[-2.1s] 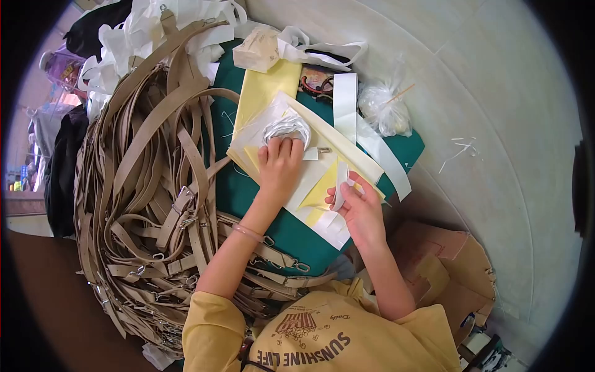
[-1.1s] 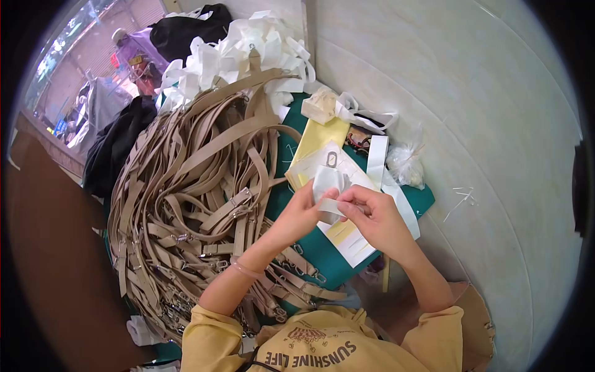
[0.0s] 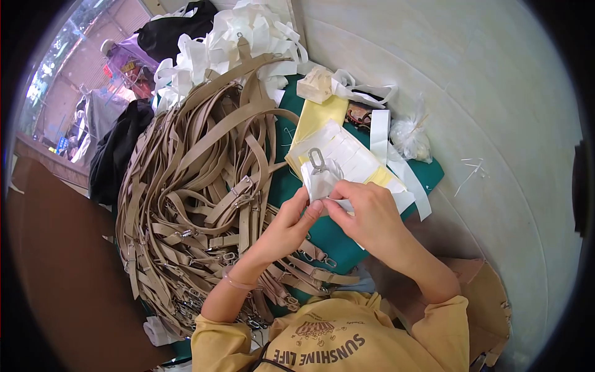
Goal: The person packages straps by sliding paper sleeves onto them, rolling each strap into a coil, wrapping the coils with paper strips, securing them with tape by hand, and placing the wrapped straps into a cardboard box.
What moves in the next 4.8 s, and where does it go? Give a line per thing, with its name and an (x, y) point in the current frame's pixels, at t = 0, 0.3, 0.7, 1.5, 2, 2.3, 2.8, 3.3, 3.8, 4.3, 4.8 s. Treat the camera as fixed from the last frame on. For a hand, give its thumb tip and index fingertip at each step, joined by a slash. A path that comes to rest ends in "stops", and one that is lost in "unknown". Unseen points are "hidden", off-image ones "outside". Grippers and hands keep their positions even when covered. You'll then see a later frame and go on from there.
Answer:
coiled strap in white paper sleeve: (322, 180) (313, 185) (290, 200) (293, 214) (297, 217) (302, 216) (290, 206) (294, 211) (296, 210) (303, 214) (318, 213)
short white adhesive paper strip: (337, 205) (326, 204) (320, 205) (314, 192) (323, 200) (328, 196) (308, 197) (347, 188) (309, 185) (323, 207) (325, 233)
left hand: (322, 207)/(330, 186) (309, 202)/(315, 189) (290, 231)/(291, 216) (302, 239)/(306, 224) (304, 245)/(293, 218) (302, 246)/(293, 218) (288, 232)/(285, 217) (301, 240)/(297, 224) (305, 233)/(304, 221) (307, 244)/(285, 220) (302, 246)/(296, 224)
right hand: (329, 203)/(338, 202) (346, 203)/(357, 194) (310, 225)/(316, 207) (323, 227)/(331, 207) (319, 241)/(331, 204) (316, 245)/(339, 213) (313, 245)/(338, 222) (320, 224)/(326, 221) (326, 216)/(330, 209) (316, 240)/(323, 215) (324, 238)/(324, 218)

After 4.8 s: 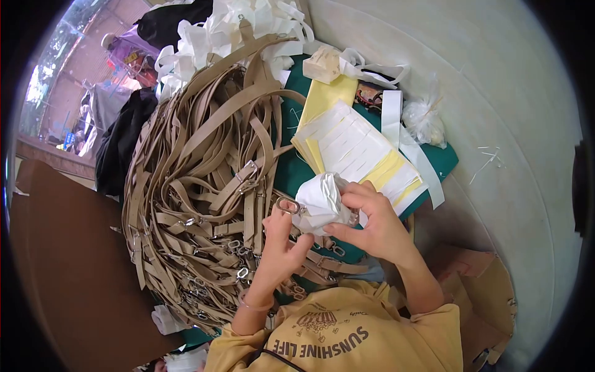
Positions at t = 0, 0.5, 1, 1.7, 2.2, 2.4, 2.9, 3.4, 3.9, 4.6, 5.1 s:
coiled strap in white paper sleeve: (324, 202) (337, 234) (332, 288) (326, 301) (327, 305) (327, 304) (323, 294) (330, 278) (321, 267) (243, 272) (153, 322)
short white adhesive paper strip: (331, 225) (333, 252) (331, 299) (331, 309) (338, 309) (335, 307) (324, 290) (329, 275) hidden hidden hidden
left hand: (308, 236)/(301, 213) (323, 225)/(316, 189) (329, 282)/(336, 268) (323, 287)/(331, 287) (325, 293)/(331, 291) (326, 296)/(329, 290) (321, 300)/(323, 280) (331, 290)/(326, 267) (326, 287)/(313, 242) (244, 294)/(232, 267) (159, 328)/(147, 322)
right hand: (331, 230)/(331, 207) (336, 238)/(335, 236) (330, 280)/(327, 291) (337, 299)/(331, 297) (338, 301)/(330, 295) (336, 301)/(331, 297) (331, 299)/(336, 296) (334, 281)/(339, 273) (336, 276)/(320, 260) (252, 300)/(248, 274) (255, 299)/(247, 286)

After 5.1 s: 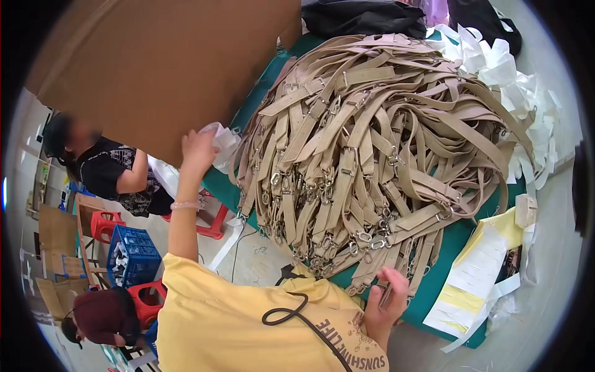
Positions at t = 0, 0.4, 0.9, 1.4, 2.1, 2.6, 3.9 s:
beige strap with metal clasps: hidden hidden (454, 187) (400, 166) (476, 268) (476, 268) (514, 241)
long white paper sleeve: hidden hidden hidden (532, 169) hidden (576, 204) (556, 193)
left hand: (213, 151)/(210, 133) (310, 150)/(319, 130) (436, 192)/(440, 191) (383, 127)/(377, 103) (519, 259)/(526, 236) (540, 132)/(544, 147) (526, 99)/(511, 94)
right hand: (375, 285)/(388, 272) (452, 259)/(455, 252) (527, 207)/(519, 206) (530, 162)/(528, 167) unknown

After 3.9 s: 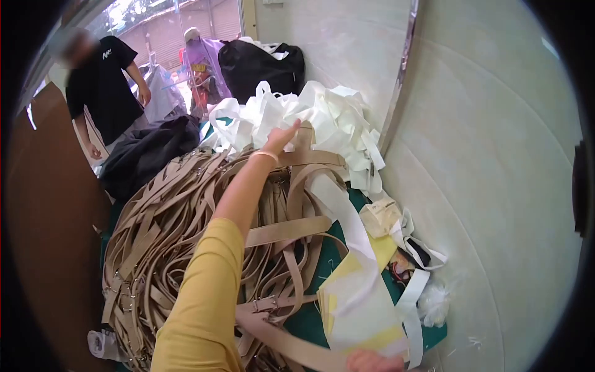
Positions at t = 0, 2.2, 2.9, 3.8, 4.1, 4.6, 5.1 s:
beige strap with metal clasps: (296, 348) hidden hidden outside outside outside outside
long white paper sleeve: (270, 119) (245, 249) (247, 245) (241, 300) (243, 283) (258, 296) (258, 291)

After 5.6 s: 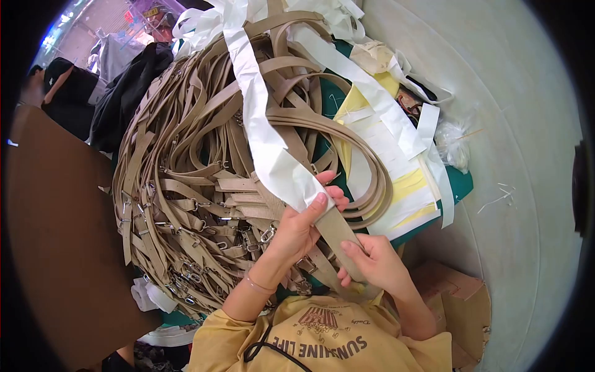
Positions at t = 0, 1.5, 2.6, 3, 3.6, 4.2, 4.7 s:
beige strap with metal clasps: (340, 237) (353, 278) (369, 305) (355, 317) (511, 325) hidden hidden
long white paper sleeve: (263, 135) (265, 174) (309, 191) (334, 178) (444, 194) (269, 255) (495, 309)
left hand: (323, 193)/(332, 175) (326, 256)/(327, 254) (365, 259)/(381, 247) (350, 230)/(376, 211) (409, 345)/(443, 312) unknown
right hand: (344, 244)/(340, 256) (353, 275)/(351, 293) (366, 309)/(358, 310) (360, 320)/(352, 311) (504, 361)/(498, 337) unknown

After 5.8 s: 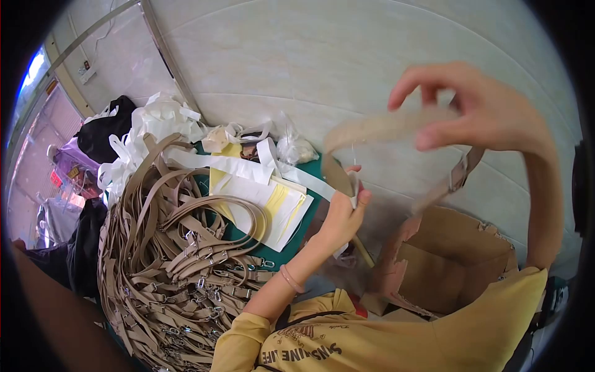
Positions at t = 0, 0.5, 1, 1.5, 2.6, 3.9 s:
beige strap with metal clasps: (395, 126) (369, 156) (364, 155) (362, 139) (339, 190) (359, 167)
long white paper sleeve: (351, 205) (340, 212) (336, 201) (342, 199) (321, 194) (341, 191)
left hand: (372, 196)/(361, 173) (355, 207)/(346, 181) (347, 205)/(336, 171) (352, 200)/(341, 166) (331, 187)/(322, 172) (343, 200)/(330, 154)
right hand: (418, 138)/(414, 125) (396, 137)/(347, 128) (381, 114)/(372, 116) (370, 104)/(367, 105) (335, 225)/(335, 213) (385, 136)/(381, 134)

